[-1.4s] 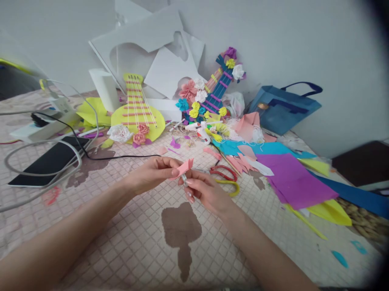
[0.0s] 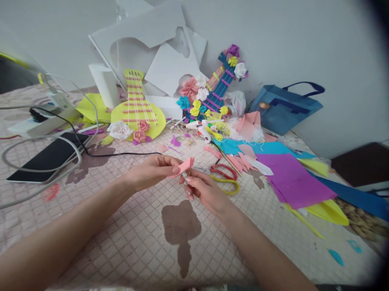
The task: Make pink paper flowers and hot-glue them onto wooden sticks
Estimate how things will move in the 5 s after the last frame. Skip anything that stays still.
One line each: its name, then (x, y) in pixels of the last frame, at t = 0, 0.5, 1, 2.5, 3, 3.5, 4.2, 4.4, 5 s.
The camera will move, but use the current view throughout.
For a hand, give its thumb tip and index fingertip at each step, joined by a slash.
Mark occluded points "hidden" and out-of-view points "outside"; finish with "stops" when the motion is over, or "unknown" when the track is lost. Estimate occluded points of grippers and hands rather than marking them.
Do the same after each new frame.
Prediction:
folded pink paper petals: (185, 165) (181, 163) (178, 157) (184, 165) (182, 162) (176, 156) (179, 156) (179, 157) (183, 161)
left hand: (181, 170)/(181, 176) (178, 167)/(176, 173) (175, 162)/(170, 170) (180, 168)/(177, 176) (179, 167)/(177, 174) (173, 159)/(178, 156) (177, 159)/(175, 167) (177, 161)/(170, 170) (180, 165)/(178, 172)
right hand: (187, 179)/(183, 183) (187, 184)/(179, 182) (188, 179)/(181, 178) (188, 186)/(181, 183) (184, 187)/(180, 182) (186, 178)/(177, 176) (188, 176)/(181, 177) (188, 177)/(182, 176) (188, 179)/(181, 180)

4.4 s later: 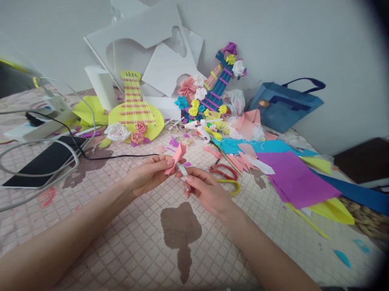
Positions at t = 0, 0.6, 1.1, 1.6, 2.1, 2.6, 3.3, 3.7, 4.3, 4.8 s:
folded pink paper petals: (177, 158) (180, 162) (181, 160) (179, 161) (171, 158) (165, 157) (171, 162) (177, 167) (176, 162) (180, 168)
white string bundle: (182, 170) (184, 174) (184, 173) (184, 173) (183, 170) (183, 170) (183, 174) (185, 177) (182, 174) (185, 177)
left hand: (174, 162)/(168, 172) (178, 166)/(175, 174) (177, 165)/(176, 171) (175, 166)/(175, 172) (167, 163)/(171, 166) (160, 162)/(171, 155) (165, 169)/(168, 170) (171, 173)/(169, 177) (172, 167)/(170, 173) (177, 172)/(176, 179)
right hand: (186, 178)/(180, 177) (186, 180)/(179, 181) (186, 179)/(179, 179) (188, 184)/(180, 181) (188, 178)/(182, 183) (190, 182)/(179, 178) (188, 187)/(180, 188) (186, 191)/(179, 189) (186, 182)/(179, 184) (186, 184)/(181, 188)

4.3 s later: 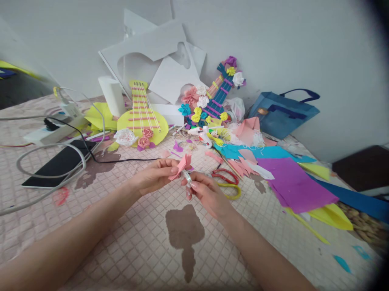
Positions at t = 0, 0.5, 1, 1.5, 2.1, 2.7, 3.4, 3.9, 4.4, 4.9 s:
folded pink paper petals: (182, 166) (186, 172) (180, 162) (182, 163) (185, 167) (180, 162) (182, 164) (177, 159) (181, 161) (187, 168)
left hand: (179, 171)/(177, 176) (183, 175)/(183, 182) (178, 166)/(175, 174) (180, 167)/(173, 178) (182, 171)/(179, 176) (179, 166)/(181, 170) (180, 167)/(175, 175) (177, 163)/(178, 163) (181, 165)/(179, 171) (184, 172)/(181, 178)
right hand: (191, 185)/(185, 186) (191, 187)/(186, 190) (192, 187)/(184, 182) (192, 183)/(186, 183) (192, 180)/(188, 184) (194, 181)/(187, 182) (197, 175)/(194, 183) (194, 181)/(188, 177) (194, 177)/(188, 179) (195, 179)/(190, 180)

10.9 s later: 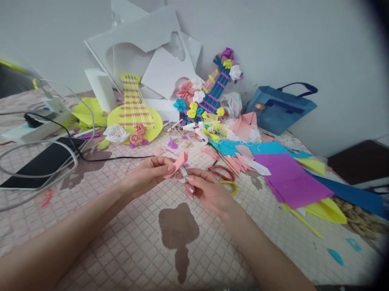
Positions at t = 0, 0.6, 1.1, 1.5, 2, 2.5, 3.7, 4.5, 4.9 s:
folded pink paper petals: (179, 163) (179, 163) (179, 163) (183, 167) (175, 160) (179, 168) (172, 160) stops
left hand: (175, 169)/(172, 174) (176, 168)/(174, 174) (176, 168)/(172, 175) (179, 172)/(177, 177) (173, 163)/(169, 173) (175, 174)/(171, 178) (171, 164)/(173, 167) (173, 163)/(173, 162) (170, 164)/(173, 166)

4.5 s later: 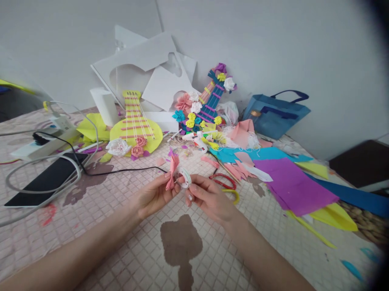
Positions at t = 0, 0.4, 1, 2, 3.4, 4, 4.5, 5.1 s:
folded pink paper petals: (173, 171) (172, 170) (171, 169) (170, 170) (180, 180) (174, 175) (181, 180) (172, 171)
left hand: (173, 174)/(173, 173) (170, 176)/(173, 177) (171, 174)/(170, 177) (170, 177)/(172, 176) (176, 185)/(173, 190) (172, 180)/(170, 184) (179, 186)/(174, 193) (172, 177)/(173, 179)
right hand: (190, 186)/(183, 184) (193, 186)/(186, 188) (192, 187)/(184, 184) (191, 187)/(185, 188) (191, 188)/(192, 193) (193, 187)/(188, 188) (191, 190)/(191, 194) (195, 185)/(188, 185)

